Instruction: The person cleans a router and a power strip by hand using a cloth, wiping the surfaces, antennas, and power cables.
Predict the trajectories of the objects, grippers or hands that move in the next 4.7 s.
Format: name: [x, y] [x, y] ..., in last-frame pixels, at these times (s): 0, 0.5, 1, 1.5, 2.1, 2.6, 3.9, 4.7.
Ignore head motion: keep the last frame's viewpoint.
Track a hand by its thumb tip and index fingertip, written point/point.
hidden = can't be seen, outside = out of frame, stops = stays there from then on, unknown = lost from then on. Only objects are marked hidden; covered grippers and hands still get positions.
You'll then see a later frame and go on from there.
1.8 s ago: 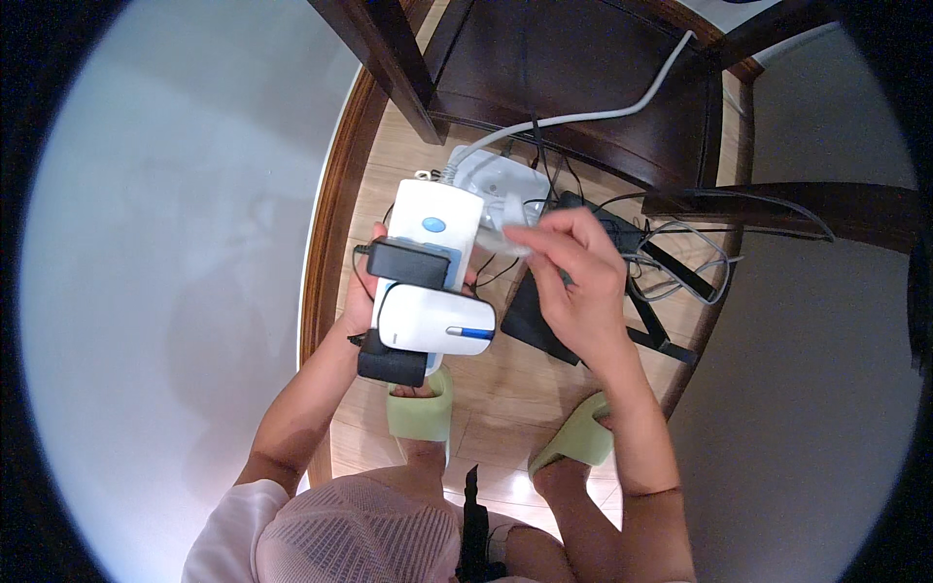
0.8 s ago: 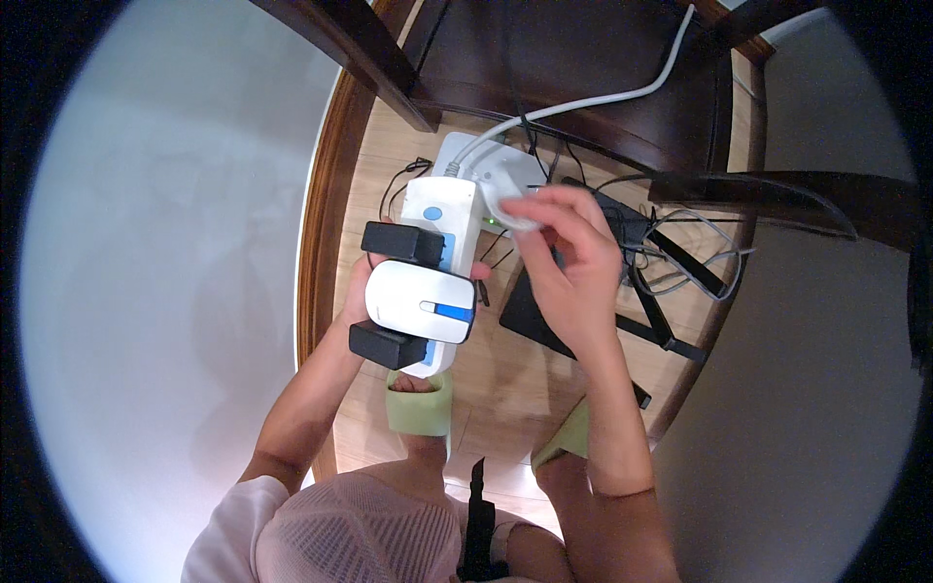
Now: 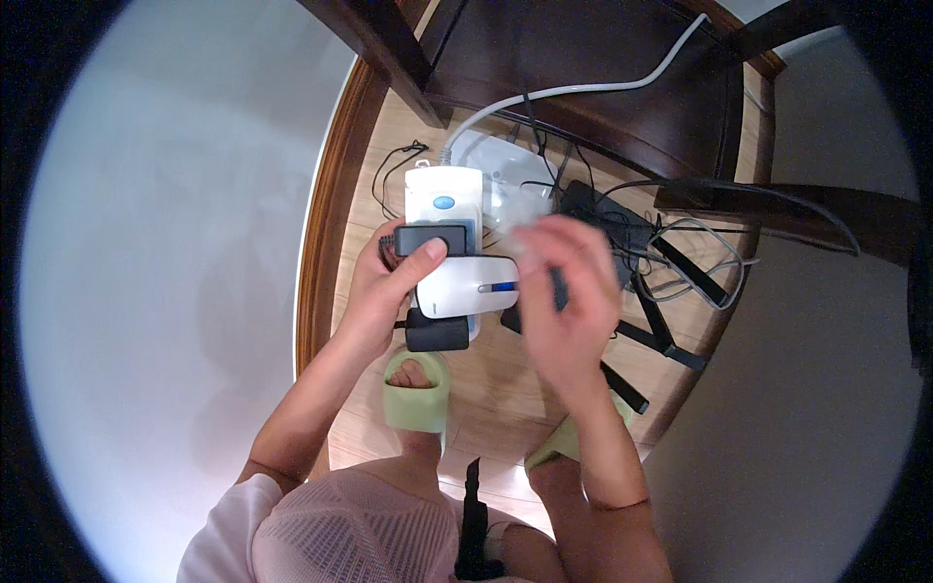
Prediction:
white power strip with plugged-in adapters: [443, 255] [444, 223] [450, 228] [482, 199] [474, 281] [462, 293] [446, 276] [449, 293]
white cleaning cloth: [522, 219] [433, 277] [457, 241] [416, 244] [468, 218] [456, 243] [489, 284] [451, 286]
left hand: [436, 240]/[428, 225] [428, 219]/[428, 214] [426, 220]/[439, 218] [480, 293]/[465, 222] [483, 329]/[476, 246] [476, 334]/[473, 247] [410, 263]/[434, 211] [419, 271]/[460, 228]
right hand: [515, 265]/[509, 240] [472, 320]/[462, 305] [489, 287]/[477, 268] [444, 273]/[435, 258] [484, 215]/[473, 205] [497, 263]/[464, 253] [500, 296]/[496, 269] [498, 284]/[487, 269]

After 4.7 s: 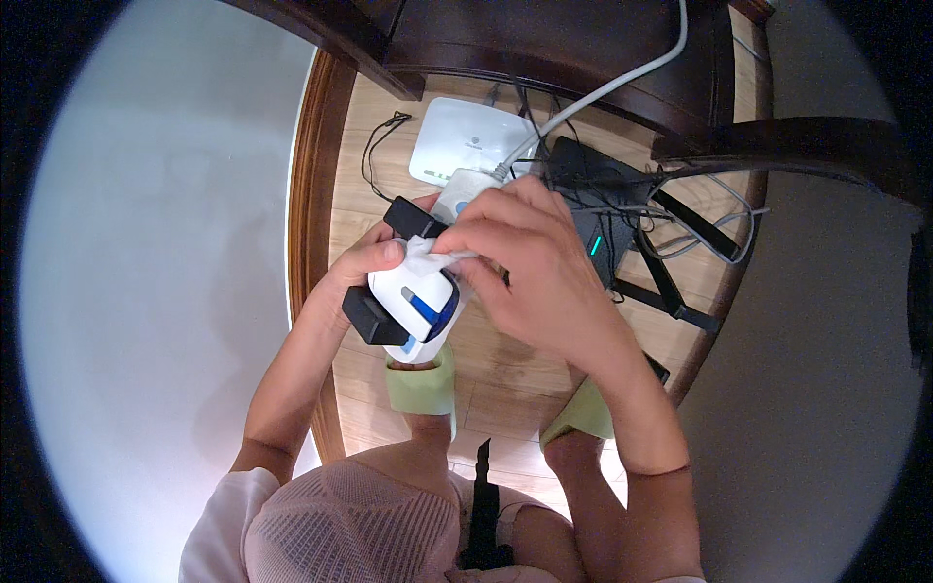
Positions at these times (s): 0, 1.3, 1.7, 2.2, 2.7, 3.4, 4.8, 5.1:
white power strip with plugged-in adapters: [434, 270] [444, 261] [462, 237] [466, 235] [476, 239] stops
white cleaning cloth: [429, 261] [469, 239] [452, 242] [506, 266] [518, 243] [515, 242] [497, 223] [497, 228]
thin black adapter cable: [369, 153] [351, 146] [354, 153] [357, 153] [363, 158] [428, 231] [402, 170] [409, 167]
left hand: [395, 250]/[443, 202] [455, 310]/[452, 189] [476, 289]/[468, 182] [486, 270]/[468, 172] [461, 277]/[465, 208] [432, 246]/[439, 244] [377, 157]/[378, 144] [391, 147]/[391, 135]
right hand: [480, 254]/[465, 238] [488, 260]/[464, 237] [491, 272]/[462, 255] [543, 275]/[515, 254] [537, 260]/[519, 233] [535, 259]/[518, 234] [479, 255]/[491, 221] [481, 271]/[488, 232]

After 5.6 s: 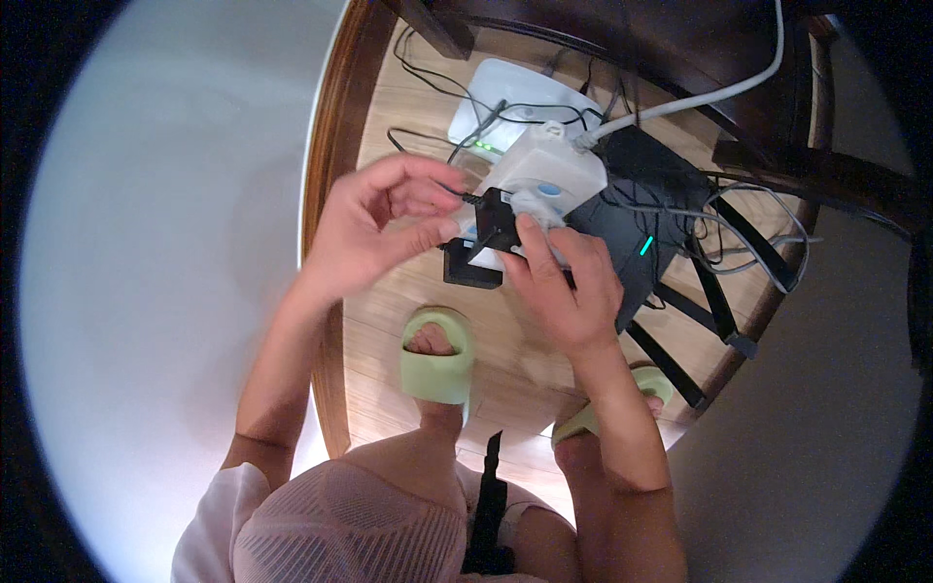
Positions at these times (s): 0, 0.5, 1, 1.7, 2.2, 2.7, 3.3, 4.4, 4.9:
white power strip with plugged-in adapters: [518, 201] [457, 154] [454, 162] [453, 218] [482, 256] [503, 247] [477, 195] [486, 184] [456, 141]
white cleaning cloth: [536, 213] [489, 203] [497, 232] [494, 184] [553, 215] [606, 225] [588, 224] [447, 260] [431, 240]
thin black adapter cable: [430, 160] [320, 170] [264, 212] [363, 185] [411, 171] [423, 150] [392, 117] [394, 98] [380, 58]
left hand: [451, 222]/[452, 175] [349, 207]/[328, 191] [343, 238]/[313, 233] [365, 196]/[375, 162] [422, 187]/[427, 151] [427, 227]/[503, 220] [417, 191]/[501, 200] [419, 180]/[494, 198] [385, 139]/[472, 138]
right hand: [512, 257]/[526, 218] [466, 261]/[456, 213] [472, 258]/[454, 246] [487, 265]/[493, 203] [529, 283]/[549, 213] [551, 248]/[572, 189] [608, 259]/[588, 236] [487, 307]/[464, 279] [482, 335]/[432, 315]

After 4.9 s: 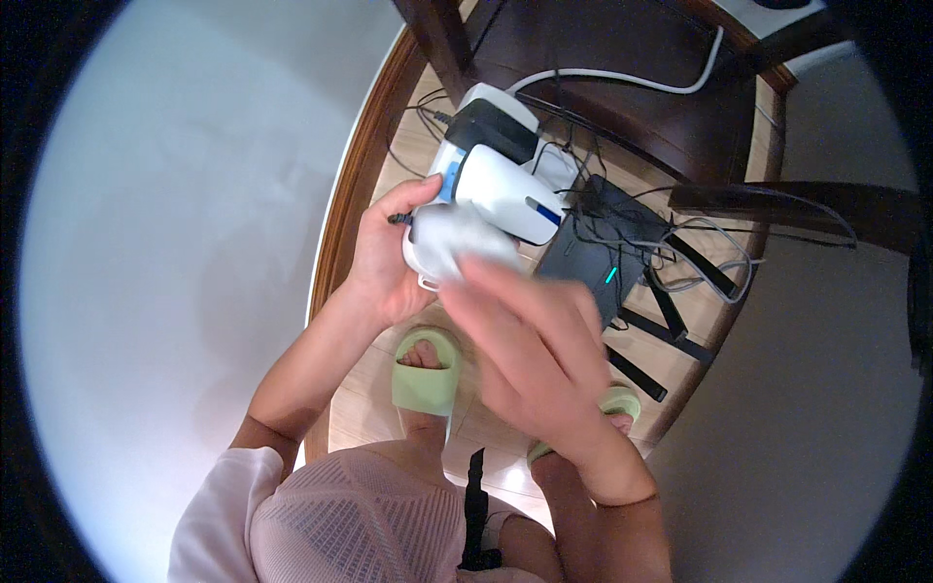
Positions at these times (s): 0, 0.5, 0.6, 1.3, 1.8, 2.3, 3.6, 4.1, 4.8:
white power strip with plugged-in adapters: [469, 184] [460, 181] [470, 186] [470, 178] [450, 177] [438, 171] [434, 178] [435, 177] [425, 158]
white cleaning cloth: [459, 242] [514, 231] [501, 276] [455, 247] [522, 219] [506, 174] [498, 104] stops
thin black adapter cable: [420, 114] [392, 132] [399, 133] hidden hidden hidden hidden hidden hidden
left hand: [419, 176]/[480, 183] [399, 174]/[460, 165] [399, 172]/[464, 165] [359, 169]/[447, 169] [350, 163]/[427, 161] [346, 163]/[421, 171] [340, 178]/[423, 197] [343, 180]/[436, 194] [344, 186]/[421, 183]
right hand: [487, 313]/[459, 288] [522, 262]/[512, 235] [495, 296]/[491, 269] [490, 282]/[489, 253] [499, 232]/[480, 200] [495, 195]/[464, 169] [511, 147]/[494, 112] [516, 147]/[495, 113] [481, 167]/[473, 132]

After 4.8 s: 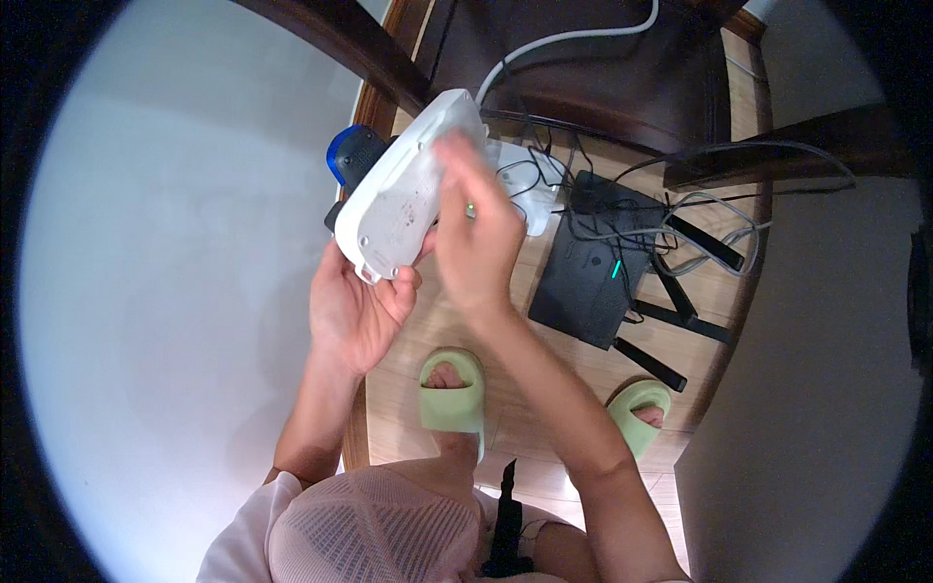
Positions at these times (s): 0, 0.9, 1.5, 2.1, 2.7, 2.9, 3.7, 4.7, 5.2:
white power strip with plugged-in adapters: [407, 185] [410, 159] [423, 171] [427, 168] [432, 175] [429, 173] [428, 183] stops
white cleaning cloth: [461, 128] [355, 225] [406, 212] [398, 212] [391, 223] [454, 168] [448, 116] [471, 133] [500, 131]
left hand: [338, 222]/[408, 209] [303, 193]/[378, 178] [330, 201]/[404, 188] [332, 194]/[407, 187] [336, 206]/[411, 197] [339, 210]/[413, 200] [343, 214]/[419, 204] stops
right hand: [456, 184]/[443, 154] [388, 264]/[368, 242] [433, 242]/[411, 218] [433, 256]/[404, 218] [439, 247]/[410, 226] [451, 222]/[432, 192] [477, 172]/[443, 132] [490, 202]/[468, 156] [509, 188]/[487, 145]

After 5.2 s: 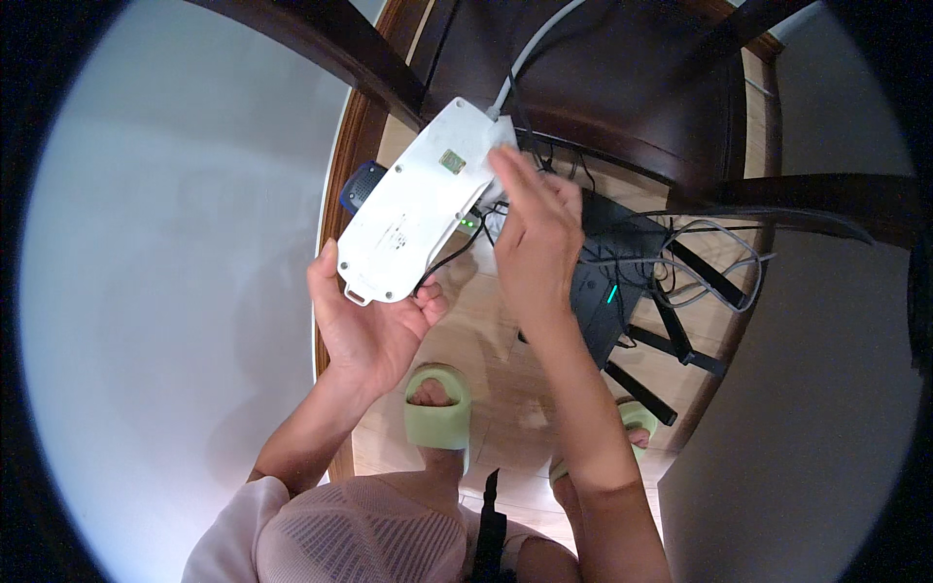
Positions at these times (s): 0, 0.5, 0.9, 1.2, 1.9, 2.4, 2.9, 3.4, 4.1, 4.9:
white cleaning cloth: [500, 149] [454, 176] [478, 141] [460, 152] [464, 114] [426, 116] [410, 152] [446, 109] [377, 229] [340, 239]
right hand: [505, 210]/[486, 164] [487, 231]/[459, 183] [495, 216]/[468, 165] [488, 226]/[454, 175] [475, 184]/[444, 132] [453, 184]/[422, 140] [443, 208]/[408, 167] [456, 198]/[436, 138] [417, 283]/[391, 244] [386, 300]/[351, 251]

